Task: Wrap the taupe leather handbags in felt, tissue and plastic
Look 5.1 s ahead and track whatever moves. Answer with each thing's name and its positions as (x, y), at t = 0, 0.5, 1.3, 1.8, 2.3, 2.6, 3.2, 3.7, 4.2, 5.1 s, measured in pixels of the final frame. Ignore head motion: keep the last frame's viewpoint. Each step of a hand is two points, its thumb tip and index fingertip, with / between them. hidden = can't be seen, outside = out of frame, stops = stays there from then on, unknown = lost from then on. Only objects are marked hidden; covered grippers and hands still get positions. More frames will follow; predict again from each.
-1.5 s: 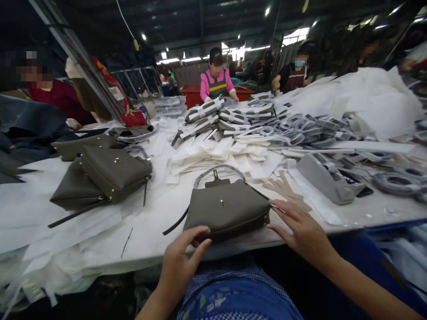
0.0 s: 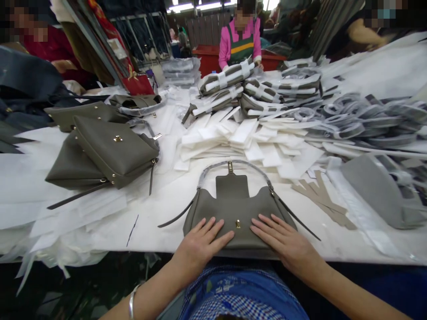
taupe leather handbag: (237, 222) (235, 219) hidden hidden (234, 208) (244, 234) (227, 213) (230, 214) stops
white tissue sheet: hidden hidden (168, 148) (166, 145) (174, 147) (231, 194) (236, 218) (231, 216) (239, 216) (233, 217)
left hand: (212, 241)/(232, 233) (238, 255)/(244, 232) unknown
right hand: (276, 238)/(251, 227) (254, 230)/(242, 218) (175, 157)/(178, 154) (167, 145)/(171, 145) (188, 129)/(194, 132) (262, 168)/(269, 172) (270, 239)/(254, 226) (256, 243)/(236, 229) (259, 247)/(240, 230) (247, 238)/(236, 222)

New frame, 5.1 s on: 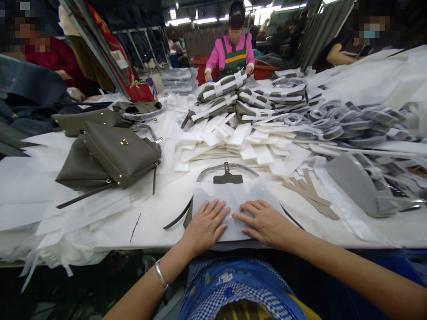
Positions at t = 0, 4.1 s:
taupe leather handbag: (228, 209) (234, 202)
left hand: (225, 226)/(230, 209) (230, 224)/(241, 211)
right hand: (243, 230)/(233, 216) (248, 225)/(241, 202)

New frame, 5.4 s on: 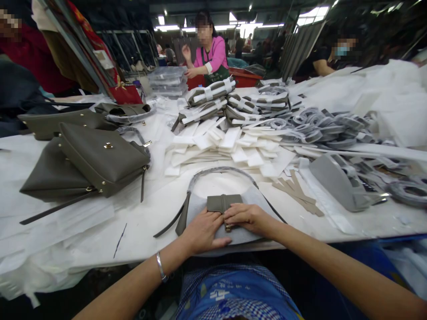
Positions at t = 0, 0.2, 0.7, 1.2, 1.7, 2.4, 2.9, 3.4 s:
flat white foam pad: hidden hidden hidden hidden (255, 158) (260, 178) (218, 220) (219, 220)
left hand: (232, 241)/(227, 222) (231, 241)/(227, 219) (224, 246)/(238, 241) (220, 245)/(238, 239) (218, 242)/(235, 236) (221, 247)/(235, 236) (220, 252)/(234, 239) (220, 253)/(234, 239)
right hand: (232, 225)/(225, 226) (232, 223)/(225, 224) (226, 224)/(225, 225) (225, 223)/(225, 222) (244, 171)/(240, 165) (284, 202)/(272, 177) (257, 232)/(230, 230) (258, 222)/(236, 225)

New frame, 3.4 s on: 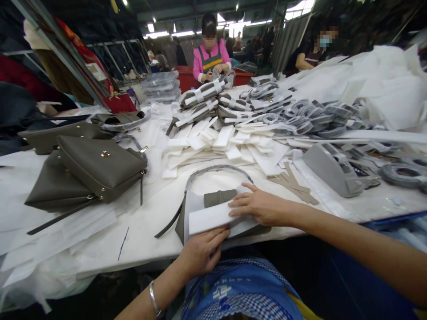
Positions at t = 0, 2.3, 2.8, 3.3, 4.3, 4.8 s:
white tissue sheet: (217, 213) (223, 214) (223, 215) (217, 215) (221, 221) (218, 222)
flat white foam pad: (215, 217) (221, 214) (230, 211) (224, 212) (223, 215) (222, 216)
white foam rod: hidden hidden (286, 272) (243, 232) (255, 228) (261, 226)
left hand: (218, 248)/(231, 233) (219, 231)/(233, 218) (223, 232)/(233, 214) (226, 241)/(232, 213) (234, 226)/(248, 214) (235, 228)/(247, 216)

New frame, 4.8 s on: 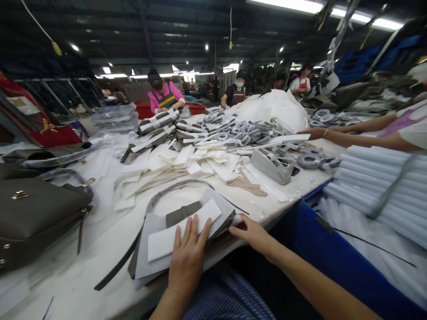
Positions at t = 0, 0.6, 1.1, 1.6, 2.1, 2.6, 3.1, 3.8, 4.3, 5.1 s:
taupe leather handbag: (185, 233) (181, 232) (177, 223) (172, 223) (171, 223) (172, 225) (184, 229) (186, 241) (187, 239) (182, 228)
white tissue sheet: (181, 237) (170, 237) (164, 229) (160, 229) (159, 230) (160, 232) (182, 232) (187, 247) (187, 246) (181, 233)
flat white foam pad: (185, 230) (173, 230) (169, 223) (165, 221) (165, 221) (165, 223) (181, 227) (184, 244) (187, 243) (181, 230)
white foam rod: (223, 228) (217, 223) (207, 215) (198, 214) (198, 215) (200, 219) hidden hidden hidden hidden
narrow translucent tissue strip: hidden (266, 181) (263, 179) (240, 203) (222, 227) (213, 231) (223, 202) (193, 202) (196, 205) (195, 186)
left hand: (200, 240)/(209, 221) (194, 239)/(195, 220) (188, 235)/(184, 216) (184, 233)/(178, 213) (183, 234)/(176, 213) (186, 235)/(179, 215) (198, 240)/(204, 224) (204, 261)/(211, 243) (204, 260)/(212, 242) (195, 242)/(205, 228)
right hand: (230, 227)/(229, 220) (248, 206)/(244, 207) (268, 181)/(265, 184) (246, 230)/(243, 234) (219, 235)/(217, 214) (207, 237)/(206, 221) (233, 190)/(230, 188) (196, 197)/(209, 200) (190, 201)/(203, 204) (196, 190)/(195, 188)

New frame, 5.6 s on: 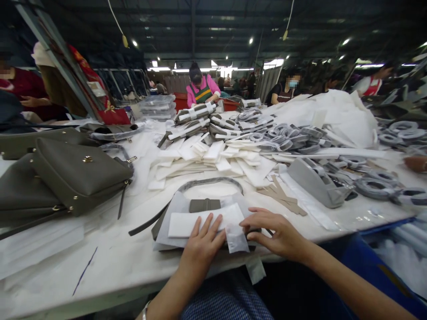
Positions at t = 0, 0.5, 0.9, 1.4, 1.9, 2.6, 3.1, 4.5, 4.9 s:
taupe leather handbag: (206, 222) (206, 221) (206, 220) (207, 220) (207, 222) (208, 221) (207, 220) (215, 221) (213, 218)
white tissue sheet: (202, 227) (204, 224) (204, 224) (203, 224) (203, 226) (204, 225) (203, 226) (213, 226) (212, 221)
narrow translucent tissue strip: (234, 228) (236, 225) (248, 240) (246, 246) (247, 241) (248, 250) (246, 245) (254, 284) (251, 251)
left hand: (222, 240)/(227, 230) (223, 239)/(229, 227) (220, 238)/(230, 225) (223, 240)/(229, 227) (222, 239)/(230, 226) (217, 238)/(229, 225) (218, 249)/(234, 223) (238, 243)/(241, 227) (239, 242)/(242, 227)
right hand: (249, 237)/(240, 227) (246, 241)/(230, 235) (246, 224)/(236, 217) (223, 211)/(223, 205) (225, 209)/(225, 206) (239, 241)/(230, 219) (240, 248)/(232, 221) (272, 308)/(255, 302) (258, 258)/(246, 243)

